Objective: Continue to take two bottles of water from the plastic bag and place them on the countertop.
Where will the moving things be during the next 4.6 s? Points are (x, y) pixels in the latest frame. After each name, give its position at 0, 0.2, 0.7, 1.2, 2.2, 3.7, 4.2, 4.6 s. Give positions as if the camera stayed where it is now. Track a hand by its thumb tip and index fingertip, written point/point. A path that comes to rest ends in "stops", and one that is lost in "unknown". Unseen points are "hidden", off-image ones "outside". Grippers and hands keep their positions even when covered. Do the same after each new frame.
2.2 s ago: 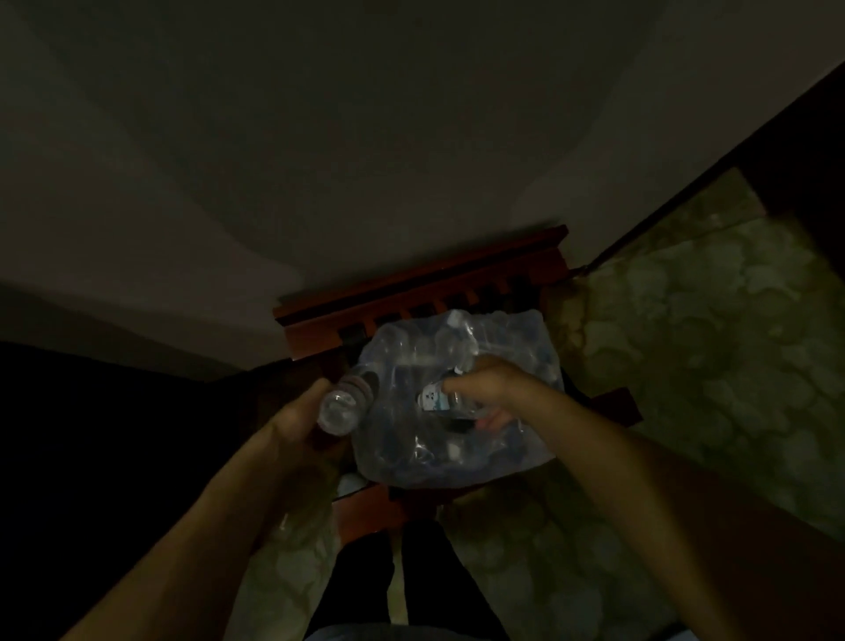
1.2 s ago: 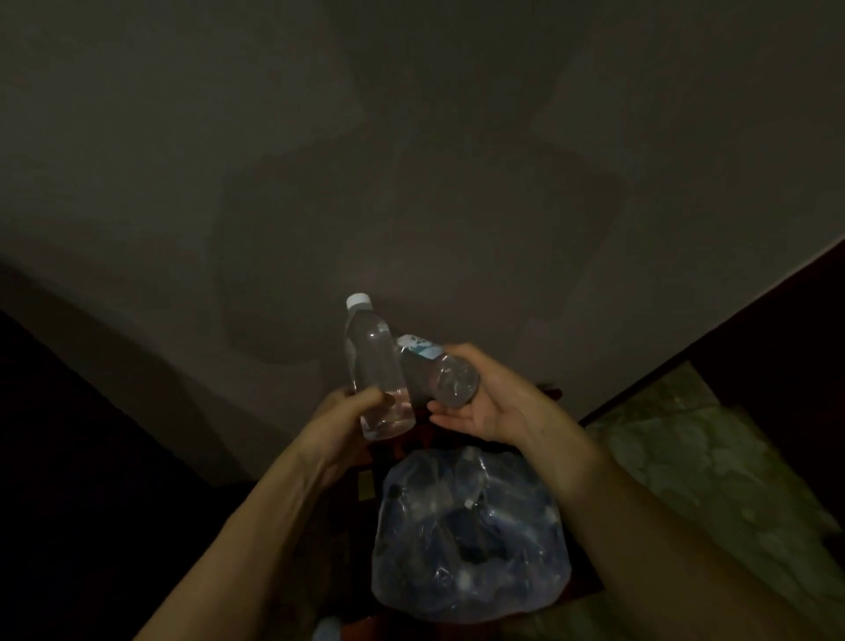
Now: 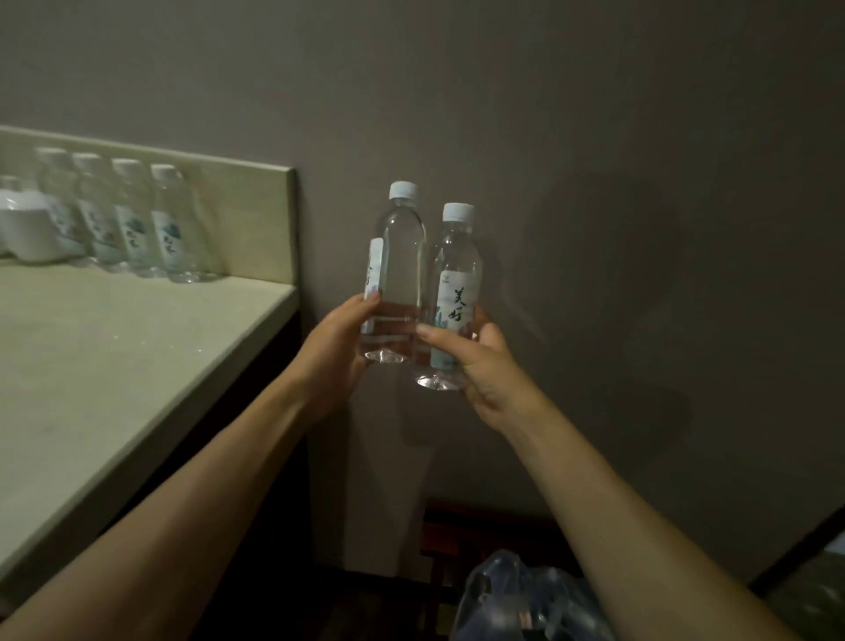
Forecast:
clear water bottle with white cap: (395, 275) (360, 261) (187, 249) (165, 259) (192, 254) (210, 234) stops
clear water bottle with white cap: (452, 299) (416, 277) (231, 248) (209, 264) (233, 259) (246, 238) (250, 236) (253, 235)
left hand: (381, 290)/(407, 298) (343, 276)/(369, 283) (169, 274)/(187, 247) (173, 285)/(151, 255) (188, 287)/(181, 267) (207, 263)/(192, 259) stops
right hand: (416, 334)/(438, 306) (375, 306)/(402, 283) (184, 272)/(229, 258) (177, 295)/(211, 270) (205, 305)/(241, 291) (219, 278)/(255, 268) (225, 276)/(257, 264) (228, 275)/(260, 263)

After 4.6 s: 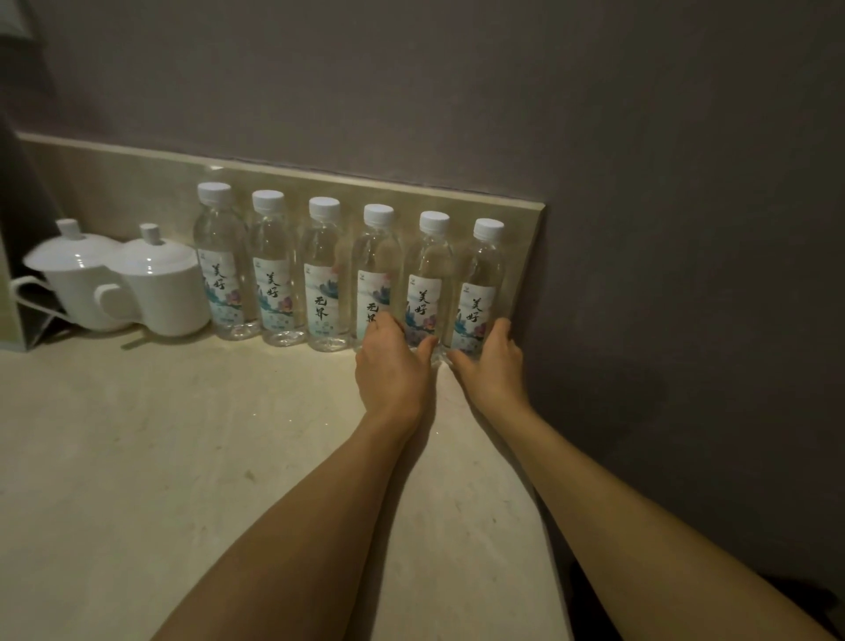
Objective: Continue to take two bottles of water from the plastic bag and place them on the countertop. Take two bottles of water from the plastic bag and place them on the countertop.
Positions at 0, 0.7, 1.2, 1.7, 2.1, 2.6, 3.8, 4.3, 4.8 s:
left hand: (434, 332)/(405, 327) (437, 334)/(406, 326) (438, 333)/(406, 328) (474, 308)/(478, 336) (749, 360)/(723, 398) outside outside unknown
right hand: (450, 350)/(484, 329) (455, 350)/(485, 334) (454, 349)/(484, 332) (538, 338)/(556, 327) outside outside outside outside outside

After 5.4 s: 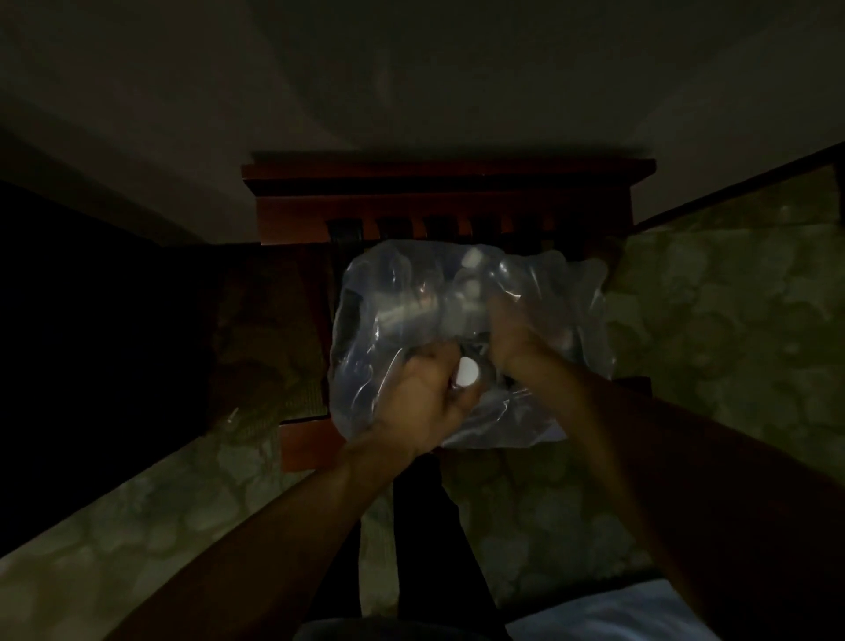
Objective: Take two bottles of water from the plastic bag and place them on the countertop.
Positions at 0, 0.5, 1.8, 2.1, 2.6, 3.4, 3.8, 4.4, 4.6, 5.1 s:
clear water bottle with white cap: (459, 373) (421, 358) (431, 346) (437, 364) hidden hidden hidden hidden hidden hidden
clear water bottle with white cap: hidden (468, 397) (546, 249) (565, 246) (727, 101) hidden hidden hidden hidden hidden
clear plastic bag: (469, 344) (464, 344) (464, 372) (464, 372) (464, 372) (464, 372) (464, 372) (464, 372) hidden hidden
left hand: (482, 372)/(467, 356) (441, 355)/(427, 335) (356, 189)/(472, 248) (341, 161)/(488, 269) unknown
right hand: (478, 309)/(488, 312) (434, 352)/(438, 348) (609, 172)/(577, 193) (659, 32)/(578, 136) unknown

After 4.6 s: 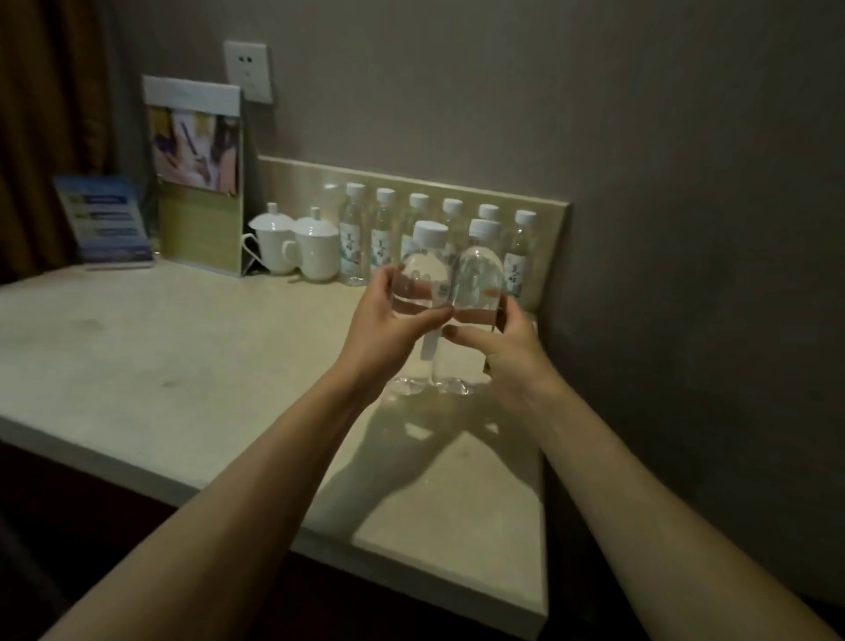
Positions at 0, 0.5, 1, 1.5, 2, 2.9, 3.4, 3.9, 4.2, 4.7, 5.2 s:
clear water bottle with white cap: (419, 308) (348, 268) (346, 265) (333, 261) (331, 260) (334, 254) (354, 251) (359, 247) stops
clear water bottle with white cap: (471, 308) (398, 269) (390, 267) (375, 269) (367, 264) (370, 259) (386, 257) (399, 254) stops
left hand: (451, 308)/(425, 274) (376, 269)/(348, 230) (369, 274)/(351, 243) (342, 291)/(344, 253) (330, 291)/(333, 260) (332, 289)/(315, 278) (352, 281)/(338, 271) (357, 279)/(342, 270) (358, 279)/(341, 270) (358, 278)/(348, 261) (359, 278)/(346, 263)
right hand: (439, 330)/(465, 295) (366, 284)/(403, 256) (363, 290)/(407, 261) (344, 297)/(387, 276) (338, 295)/(373, 272) (344, 289)/(377, 284) (362, 284)/(392, 280) (374, 281)/(402, 282) (374, 279)/(401, 278) (370, 278)/(406, 273) (369, 278)/(405, 272)

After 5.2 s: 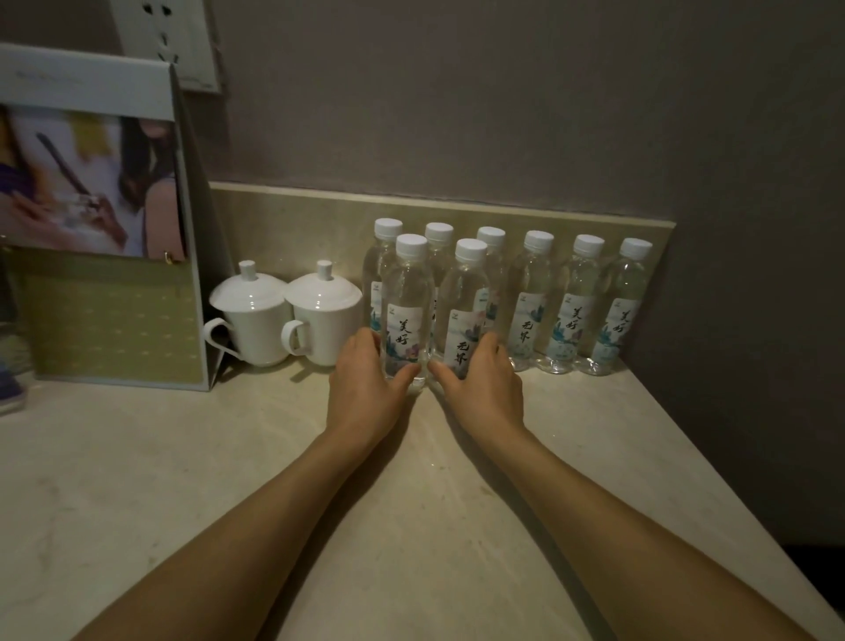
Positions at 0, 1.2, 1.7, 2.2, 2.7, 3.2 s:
left hand: (417, 361)/(389, 339) (421, 363)/(390, 345) (439, 327)/(419, 345) outside outside outside
right hand: (431, 358)/(476, 337) (433, 366)/(480, 337) (474, 353)/(506, 338) outside outside outside

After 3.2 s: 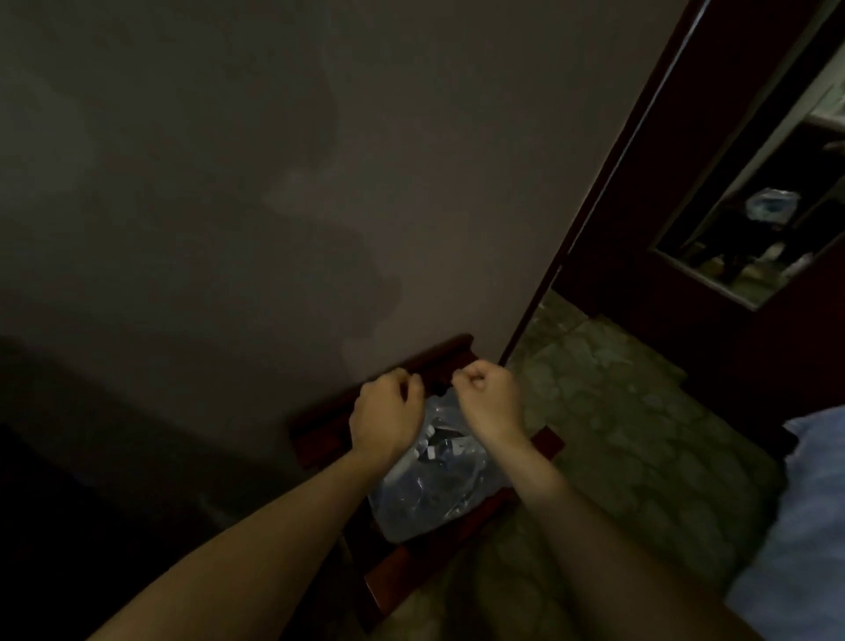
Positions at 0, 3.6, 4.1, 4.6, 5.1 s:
clear water bottle with white cap: hidden hidden (435, 402) (445, 353) (430, 306)
clear water bottle with white cap: hidden (476, 399) (469, 391) (471, 324) (465, 292)
clear plastic bag: (436, 473) (458, 428) (452, 424) (441, 445) (441, 445)
right hand: (457, 370)/(452, 386) (473, 400)/(480, 396) (465, 386)/(476, 382) (469, 299)/(473, 292) (464, 233)/(456, 231)

